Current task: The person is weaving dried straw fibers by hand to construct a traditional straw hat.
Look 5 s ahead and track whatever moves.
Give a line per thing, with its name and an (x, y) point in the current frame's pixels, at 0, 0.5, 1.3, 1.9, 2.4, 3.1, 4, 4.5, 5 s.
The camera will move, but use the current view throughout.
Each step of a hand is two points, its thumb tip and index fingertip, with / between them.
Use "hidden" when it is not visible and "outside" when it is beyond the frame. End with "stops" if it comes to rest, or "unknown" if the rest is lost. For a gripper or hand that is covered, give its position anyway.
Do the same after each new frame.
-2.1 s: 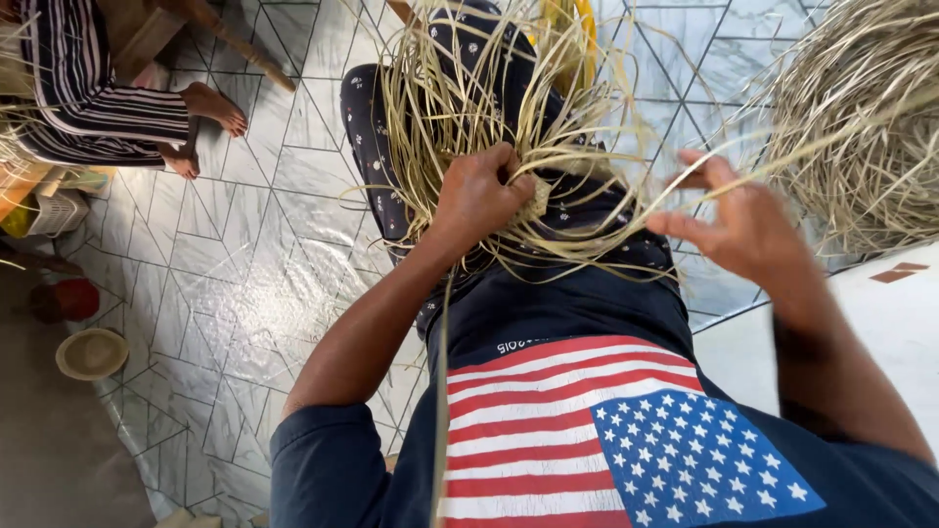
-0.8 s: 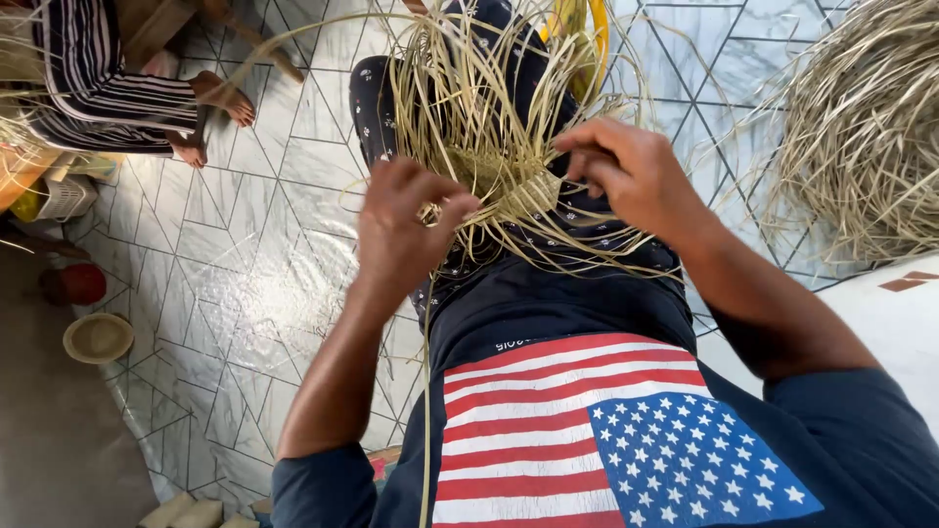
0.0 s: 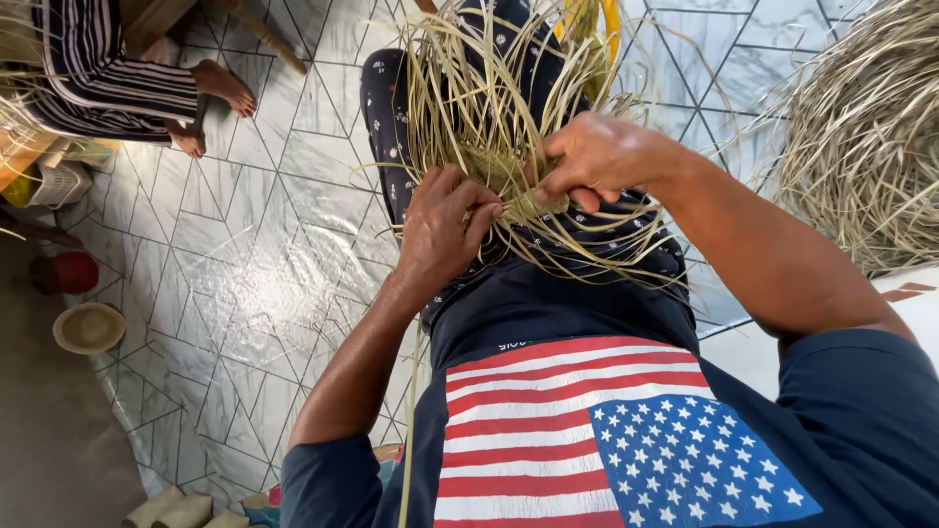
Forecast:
partly woven straw hat: (496, 169) (502, 163) (496, 161) (485, 170) (477, 154) (472, 153) (481, 154) (480, 154) (464, 162)
left hand: (501, 199)/(492, 204) (501, 204)/(481, 206) (530, 211)/(514, 215) (522, 214)/(514, 217) (520, 192)/(507, 191) (525, 179)/(505, 188) (538, 140)/(509, 145) (505, 147)/(499, 131) (500, 182)/(499, 145)
right hand: (542, 196)/(545, 190) (536, 188)/(532, 192) (541, 237)/(554, 236) (550, 207)/(541, 207) (529, 220)/(525, 216) (533, 202)/(527, 220) (547, 145)/(548, 161) (548, 126)/(551, 156) (554, 122)/(539, 171)

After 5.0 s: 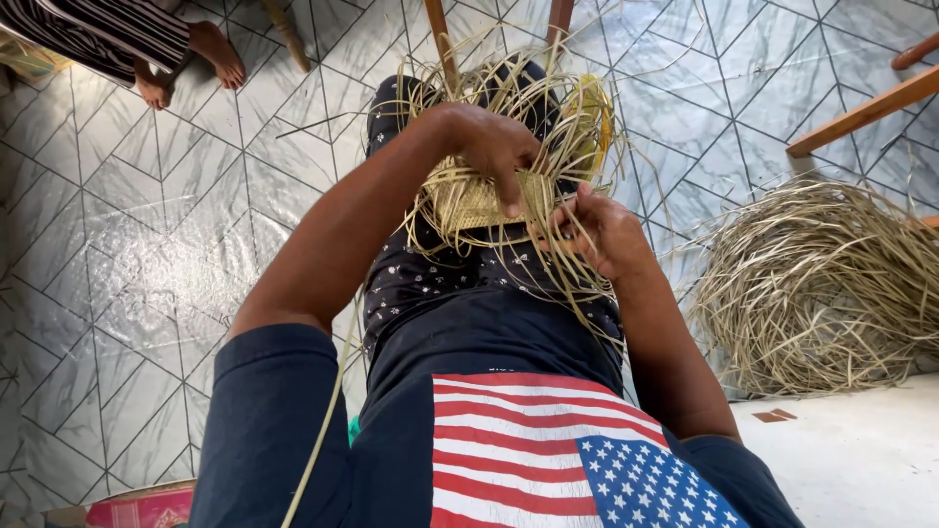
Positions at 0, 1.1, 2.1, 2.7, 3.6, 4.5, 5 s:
partly woven straw hat: (491, 188) (495, 174) (522, 148) (523, 159) (500, 200) (530, 194) (543, 207)
left hand: (518, 215)/(519, 187) (342, 193)/(347, 142) (442, 122)/(462, 113) (309, 118)/(321, 74) (520, 232)/(511, 225) (557, 246)/(536, 238) (547, 233)/(545, 239)
right hand: (583, 179)/(556, 215) (496, 265)/(503, 257) (530, 217)/(519, 195) (514, 232)/(521, 224) (508, 264)/(516, 261) (574, 229)/(572, 230) (519, 283)/(518, 280)

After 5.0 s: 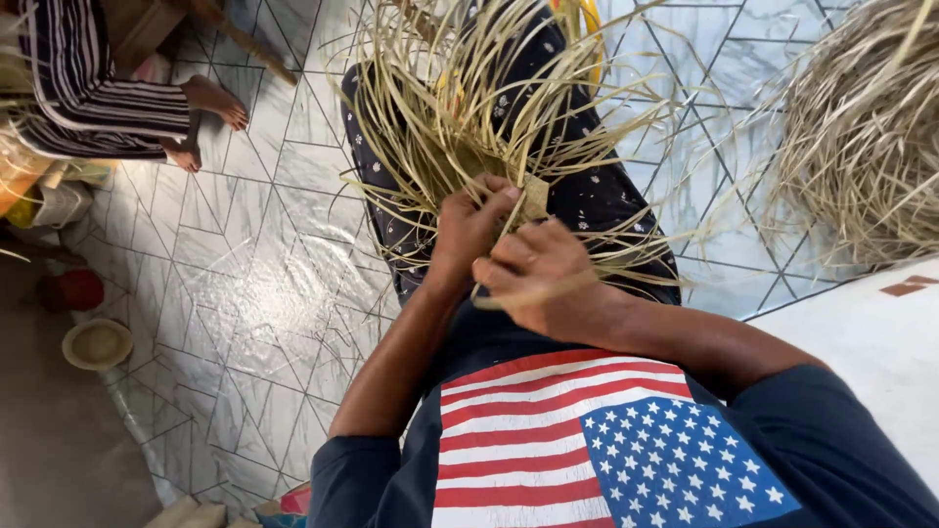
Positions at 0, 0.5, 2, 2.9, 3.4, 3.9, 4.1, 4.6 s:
partly woven straw hat: (487, 169) (492, 172) (477, 176) (468, 171) (463, 167) (459, 168) (459, 167) (465, 153)
left hand: (509, 190)/(514, 195) (507, 192)/(504, 201) (478, 215)/(460, 221) (468, 227)/(469, 213) (469, 213)/(467, 207) (466, 203)/(462, 202) (466, 213)/(464, 204) (461, 205)/(465, 203)
right hand: (481, 269)/(479, 266) (457, 307)/(439, 299) (523, 188)/(529, 187) (512, 209)/(505, 204) (461, 218)/(490, 209) (486, 204)/(491, 207) (492, 188)/(481, 191) (460, 184)/(477, 181)

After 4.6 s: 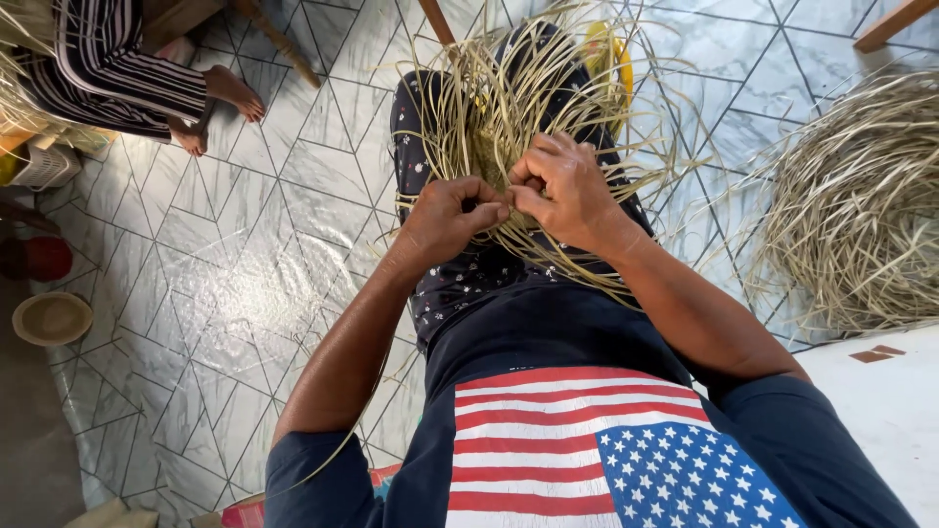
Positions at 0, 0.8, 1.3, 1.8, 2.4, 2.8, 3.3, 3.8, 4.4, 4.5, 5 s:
left hand: (496, 210)/(499, 209) (493, 205)/(491, 205) (491, 205)/(493, 207) (502, 217)/(498, 210) (494, 201)/(493, 206) (503, 207)/(499, 207) (513, 205)/(509, 209) (529, 209)/(514, 215) (523, 200)/(514, 209) stops
right hand: (501, 189)/(518, 189) (547, 187)/(551, 174) (555, 201)/(548, 189) (492, 186)/(506, 185) (499, 246)/(515, 251) (516, 250)/(522, 253) (529, 229)/(529, 233) (565, 161)/(557, 177) (529, 189)/(534, 189) (523, 187)/(533, 190) (534, 246)/(544, 244)

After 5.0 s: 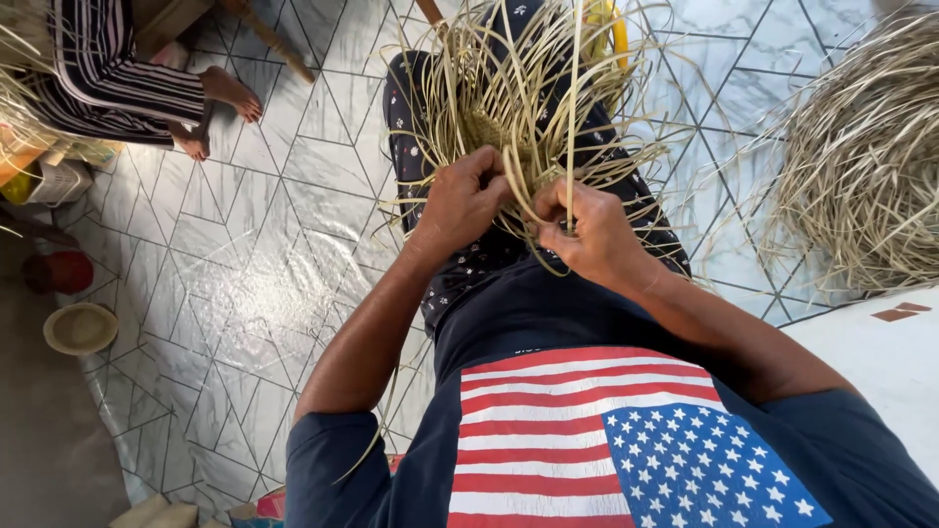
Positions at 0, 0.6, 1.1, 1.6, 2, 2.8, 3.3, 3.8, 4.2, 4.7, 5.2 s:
partly woven straw hat: (503, 154) (513, 152) (510, 151) (517, 157) (518, 158) (511, 158) (510, 154) (521, 158) (521, 159) (520, 154) (516, 153)
left hand: (512, 180)/(505, 187) (524, 173)/(514, 186) (535, 185)/(520, 195) (528, 190)/(513, 189) (529, 189)/(514, 198) (535, 192)/(515, 199) (528, 175)/(519, 181) (536, 187)/(525, 192) (536, 181)/(519, 192) (530, 179)/(527, 182) (532, 171)/(526, 174)
right hand: (531, 226)/(541, 222) (552, 188)/(550, 192) (549, 159)/(551, 184) (552, 174)/(561, 180) (524, 155)/(542, 161) (535, 222)/(551, 225) (559, 209)/(566, 218) (545, 127)/(550, 141) (557, 168)/(564, 171) (565, 133)/(580, 118) (545, 178)/(556, 180)

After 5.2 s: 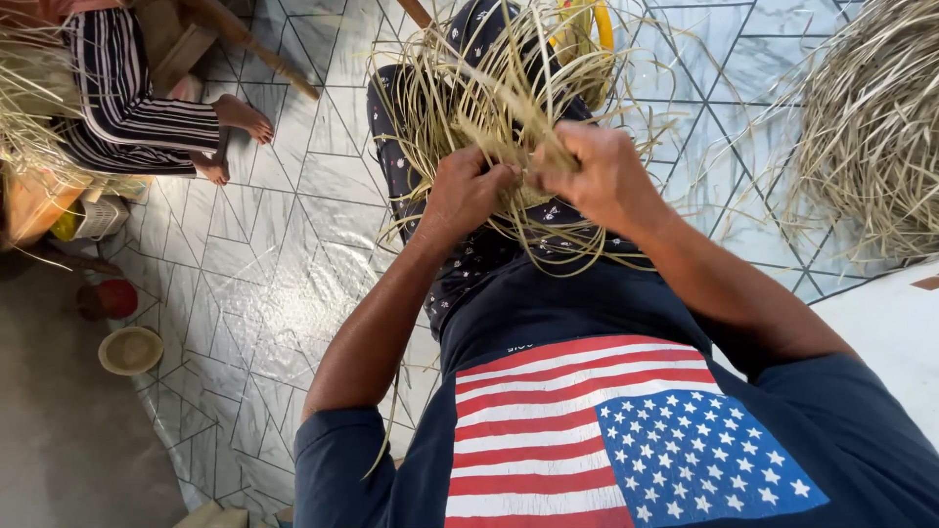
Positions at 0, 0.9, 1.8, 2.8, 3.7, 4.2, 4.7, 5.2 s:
left hand: (519, 170)/(514, 173) (522, 172)/(516, 184) (527, 190)/(524, 187) (520, 181)/(521, 167) (522, 185)/(523, 163) (521, 194)/(525, 174) (536, 179)/(526, 189) (517, 173)/(514, 181)
right hand: (528, 175)/(539, 176) (548, 181)/(550, 194) (528, 160)/(539, 163) (542, 168)/(538, 157) (532, 174)/(538, 166) (522, 166)/(538, 158) (527, 239)/(544, 241) (548, 198)/(567, 206)

